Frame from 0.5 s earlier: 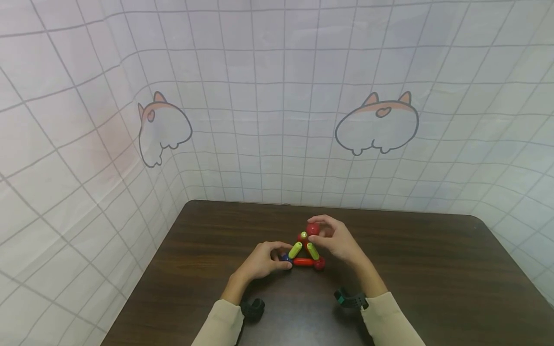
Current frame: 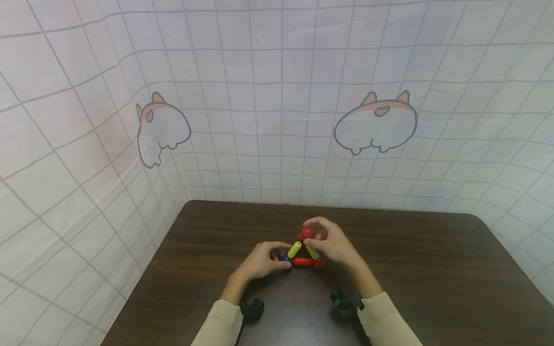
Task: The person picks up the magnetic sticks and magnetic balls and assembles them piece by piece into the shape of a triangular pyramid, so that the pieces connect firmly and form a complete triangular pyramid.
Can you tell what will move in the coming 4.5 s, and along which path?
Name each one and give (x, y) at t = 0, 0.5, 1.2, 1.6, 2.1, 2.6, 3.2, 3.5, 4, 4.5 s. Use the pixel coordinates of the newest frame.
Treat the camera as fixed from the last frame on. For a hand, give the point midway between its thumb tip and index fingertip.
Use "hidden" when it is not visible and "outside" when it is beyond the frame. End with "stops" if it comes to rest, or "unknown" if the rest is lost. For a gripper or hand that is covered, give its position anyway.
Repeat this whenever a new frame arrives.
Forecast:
right hand: (303, 231) (301, 233) (300, 234) (301, 236) (302, 237) (306, 239) (315, 253) stops

